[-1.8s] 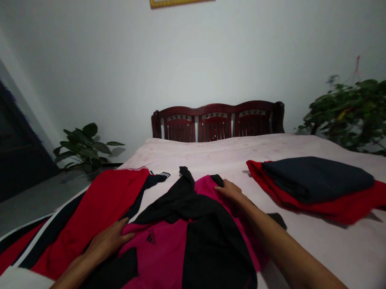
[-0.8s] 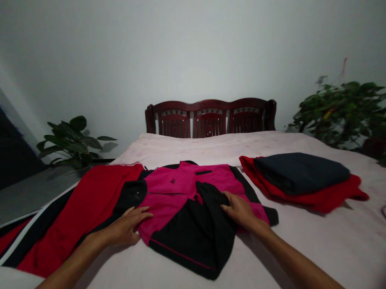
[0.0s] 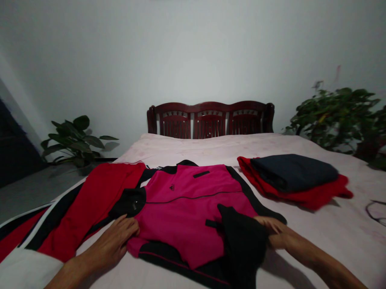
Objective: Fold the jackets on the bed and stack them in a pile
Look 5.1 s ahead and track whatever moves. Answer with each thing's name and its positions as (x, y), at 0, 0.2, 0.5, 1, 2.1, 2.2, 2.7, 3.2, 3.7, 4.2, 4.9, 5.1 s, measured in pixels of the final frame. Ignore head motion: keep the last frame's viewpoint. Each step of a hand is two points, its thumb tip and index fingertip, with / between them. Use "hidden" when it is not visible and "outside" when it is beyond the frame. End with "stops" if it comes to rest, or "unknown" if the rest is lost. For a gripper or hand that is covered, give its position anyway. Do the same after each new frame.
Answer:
magenta and black jacket: (193, 215) (196, 221) (201, 203) (197, 206) (188, 211) (188, 210) (189, 208) (189, 208) (189, 214) (191, 210) (194, 221) (195, 222)
left hand: (126, 242)/(138, 233) (130, 233)/(132, 233) (142, 201)/(143, 201) (155, 203)/(154, 203) (136, 212)/(136, 212) (134, 213)/(133, 214) (124, 215)/(127, 211) (121, 218)/(123, 216) (109, 239)/(112, 240) (124, 242)/(137, 233) (188, 239)/(195, 223) (178, 242)/(184, 221)
right hand: (268, 249)/(255, 238) (266, 233)/(253, 222) (250, 181)/(246, 176) (273, 244)/(255, 226) (218, 182)/(210, 175) (211, 182)/(201, 173) (224, 167)/(223, 164) (267, 212)/(259, 207) (269, 233)/(258, 224) (258, 230)/(244, 223) (204, 252)/(195, 225) (228, 243)/(221, 220)

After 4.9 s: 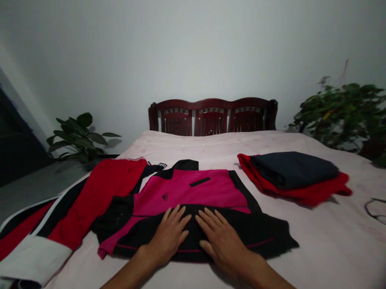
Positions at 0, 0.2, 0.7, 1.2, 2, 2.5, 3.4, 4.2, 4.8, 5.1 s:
left hand: (187, 232)/(194, 217) (178, 234)/(184, 215) (155, 184)/(157, 181) (159, 176)/(157, 172) (172, 192)/(171, 190) (168, 182)/(169, 185) (171, 196)/(175, 194) (167, 207)/(170, 204) (156, 194)/(158, 196) (165, 203)/(170, 199)
right hand: (202, 243)/(194, 218) (225, 236)/(220, 215) (234, 183)/(231, 181) (216, 174)/(215, 173) (203, 179)/(200, 180) (186, 171)/(185, 165) (201, 164)/(204, 162) (234, 183)/(234, 180) (241, 184)/(237, 181) (239, 185)/(236, 185)

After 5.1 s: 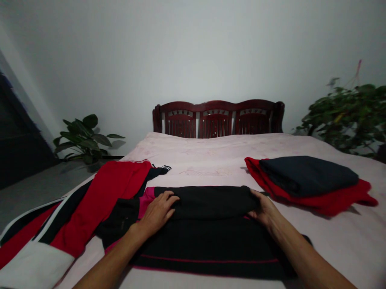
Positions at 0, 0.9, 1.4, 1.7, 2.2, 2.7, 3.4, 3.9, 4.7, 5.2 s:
magenta and black jacket: (196, 226) (197, 230) (193, 232) (196, 232) (196, 234) (191, 234) (193, 232) (193, 233) (194, 232) (200, 240)
left hand: (170, 208)/(175, 205) (156, 234)/(158, 228) (151, 218)/(150, 224) (156, 196)/(160, 187) (152, 197)/(156, 199) (192, 210)/(188, 199) unknown
right hand: (248, 192)/(245, 191) (264, 217)/(265, 210) (255, 214)/(253, 212) (185, 221)/(181, 215) (180, 230)/(172, 227) (249, 194)/(254, 185) (260, 198)/(257, 199) (259, 203)/(255, 201) (224, 203)/(222, 189) (248, 202)/(249, 191)

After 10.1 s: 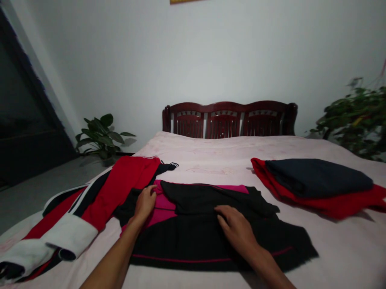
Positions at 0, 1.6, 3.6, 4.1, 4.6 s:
magenta and black jacket: (204, 224) (204, 226) (199, 224) (199, 223) (175, 220)
right hand: (220, 216)/(214, 209) (166, 204)/(163, 199) (275, 201)/(265, 215) (263, 193)/(251, 189) (184, 205)/(179, 206)

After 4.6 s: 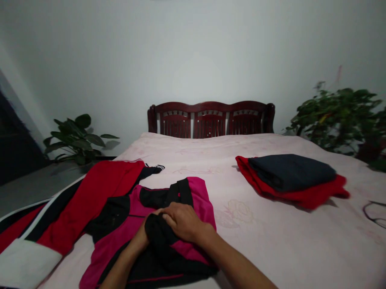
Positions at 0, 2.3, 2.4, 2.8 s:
magenta and black jacket: (154, 230) (208, 233) (200, 231) (167, 241)
right hand: (166, 211)/(161, 213) (238, 183)/(224, 179) (226, 181)/(214, 176) (158, 247)/(157, 225)

